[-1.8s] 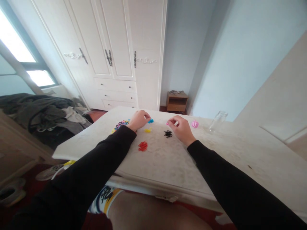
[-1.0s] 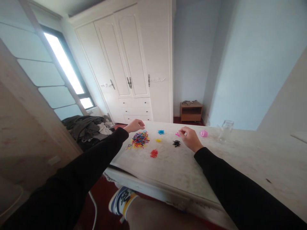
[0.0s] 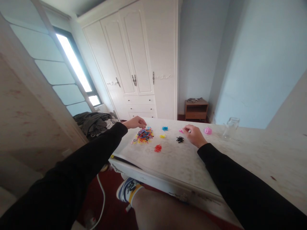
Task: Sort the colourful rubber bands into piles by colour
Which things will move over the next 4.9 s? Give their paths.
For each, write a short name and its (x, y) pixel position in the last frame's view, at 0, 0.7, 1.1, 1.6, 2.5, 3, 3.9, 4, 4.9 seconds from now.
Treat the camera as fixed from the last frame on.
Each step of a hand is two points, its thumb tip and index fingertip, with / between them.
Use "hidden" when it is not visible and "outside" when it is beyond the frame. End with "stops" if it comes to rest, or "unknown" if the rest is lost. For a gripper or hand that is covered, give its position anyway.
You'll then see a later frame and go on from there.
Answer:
left hand: (146, 129)/(146, 126) (163, 126)/(161, 122) (179, 129)/(177, 124) (177, 134)/(178, 126) (177, 129)/(178, 129) (176, 128)/(175, 129) (164, 131)/(164, 132) stops
right hand: (183, 129)/(184, 133) (182, 130)/(184, 134) (180, 128)/(181, 128) (174, 132)/(175, 132) (176, 129)/(179, 130) (177, 128)/(179, 130) (182, 127)/(183, 128) (181, 127)/(182, 129) (179, 127)/(181, 131)

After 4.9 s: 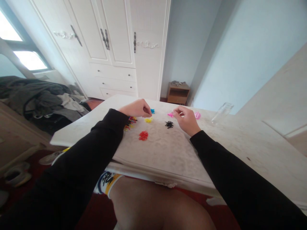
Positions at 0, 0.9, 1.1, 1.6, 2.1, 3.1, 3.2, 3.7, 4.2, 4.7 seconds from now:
black rubber band: hidden (164, 119) (166, 116) (166, 115) (169, 112) (168, 113) (170, 114) (169, 119) hidden hidden
left hand: (151, 118)/(151, 117) (165, 125)/(166, 118) (165, 122)/(164, 118) (165, 117)/(163, 117) (162, 116)/(160, 116) (167, 117)/(163, 116) (167, 116)/(164, 114) (167, 117)/(165, 114) (167, 118)/(167, 113) (167, 121)/(170, 112)
right hand: (173, 111)/(174, 116) (166, 119)/(166, 121) (168, 117)/(168, 119) (169, 116)/(170, 119) (179, 110)/(179, 112) (171, 115)/(172, 117) (173, 115)/(173, 117) (173, 120)/(173, 121) (171, 120)/(172, 121) (164, 119)/(166, 120)

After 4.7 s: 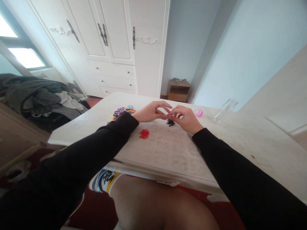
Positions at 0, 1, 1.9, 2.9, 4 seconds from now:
pink rubber band: hidden (169, 112) (174, 107) (173, 112) hidden
left hand: (168, 119)/(171, 110) (170, 115)/(168, 113) (163, 112)/(162, 113) (171, 112)/(167, 110) (169, 106)/(167, 108)
right hand: (166, 117)/(167, 118) (170, 112)/(170, 112) (181, 105)/(182, 107) (174, 110)/(174, 111) (168, 111)/(168, 113)

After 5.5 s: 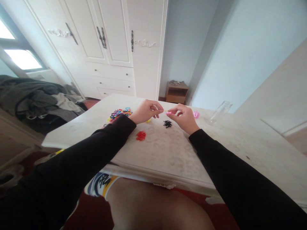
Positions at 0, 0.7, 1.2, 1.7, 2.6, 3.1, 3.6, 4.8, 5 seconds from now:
pink rubber band: (166, 114) (177, 107) (173, 111) hidden hidden hidden hidden hidden hidden
blue rubber band: hidden (155, 108) (148, 111) (146, 111) hidden hidden hidden hidden hidden
left hand: (163, 112)/(162, 113) (158, 107)/(156, 108) (147, 114)/(147, 115) (144, 111)/(144, 114) (120, 115)/(121, 114) (116, 115)/(115, 116) (119, 106)/(118, 108) (126, 111)/(127, 109) (126, 108)/(127, 107)
right hand: (166, 113)/(168, 113) (178, 106)/(179, 108) (176, 112)/(174, 113) (177, 113)/(177, 115) (185, 122)/(184, 124) (184, 124)/(184, 126) (188, 122)/(188, 124) (191, 121)/(190, 123) (193, 122)/(191, 124)

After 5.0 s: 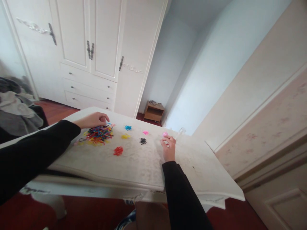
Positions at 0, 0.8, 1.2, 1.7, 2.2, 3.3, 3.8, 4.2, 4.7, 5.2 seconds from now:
yellow rubber band: hidden hidden hidden hidden hidden (133, 126) (135, 121) (136, 126) (133, 128) (126, 136)
left hand: (105, 124)/(107, 123) (125, 119)/(122, 117) (122, 113)/(122, 111) (125, 117)/(125, 116) (127, 119)/(126, 120) (132, 127)/(130, 127) (127, 120)/(125, 121) (128, 121)/(125, 122) (129, 119)/(127, 119) (125, 122)/(129, 119)
right hand: (161, 141)/(160, 142) (160, 140)/(159, 141) (148, 140)/(147, 141) (110, 143)/(108, 145) (114, 139)/(110, 141) (134, 127)/(133, 129) (142, 125)/(141, 127) (137, 127)/(137, 129) (135, 128)/(133, 130) (128, 136)/(126, 137)

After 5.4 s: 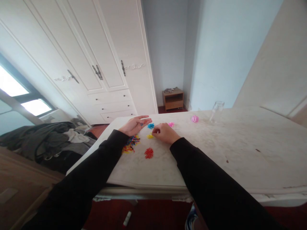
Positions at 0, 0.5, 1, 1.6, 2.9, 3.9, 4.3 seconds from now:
red rubber band: hidden (152, 127) (152, 127) (154, 126) (156, 120) (151, 142) hidden
left hand: (145, 123)/(148, 116) (146, 127)/(150, 118) (152, 129)/(155, 123) (154, 127)/(157, 126) (153, 125)/(150, 127) (145, 132)/(154, 120) (145, 132)/(156, 120)
right hand: (154, 134)/(152, 136) (155, 128)/(154, 131) (153, 128)/(153, 127) (154, 125)/(155, 127) (163, 117)/(163, 120) (152, 141)/(152, 141) (147, 130)/(151, 131)

